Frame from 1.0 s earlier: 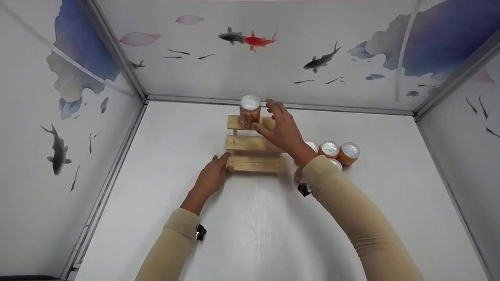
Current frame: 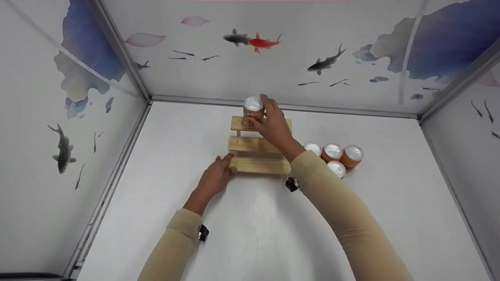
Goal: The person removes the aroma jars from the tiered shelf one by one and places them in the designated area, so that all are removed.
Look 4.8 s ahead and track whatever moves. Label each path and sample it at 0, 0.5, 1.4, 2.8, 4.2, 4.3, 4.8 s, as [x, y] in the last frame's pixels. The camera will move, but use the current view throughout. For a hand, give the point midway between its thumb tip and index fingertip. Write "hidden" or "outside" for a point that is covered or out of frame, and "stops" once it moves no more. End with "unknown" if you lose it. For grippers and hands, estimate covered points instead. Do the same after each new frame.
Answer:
orange aroma jar with silver lid: [253, 111] [255, 111] [270, 108] [302, 115] [328, 130] [331, 131] [340, 137]
right hand: [258, 109] [259, 109] [272, 106] [305, 112] [331, 127] [334, 128] [344, 134]

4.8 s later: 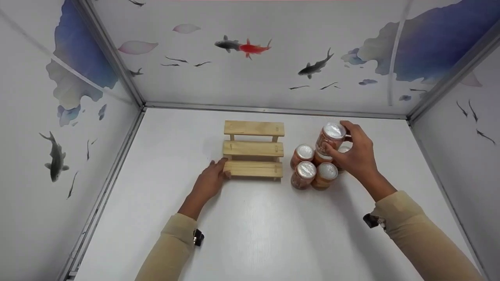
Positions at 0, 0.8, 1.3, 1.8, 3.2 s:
orange aroma jar with silver lid: [330, 138] [344, 148] [352, 156] [354, 162] [346, 176]
right hand: [335, 135] [348, 144] [357, 152] [358, 159] [350, 174]

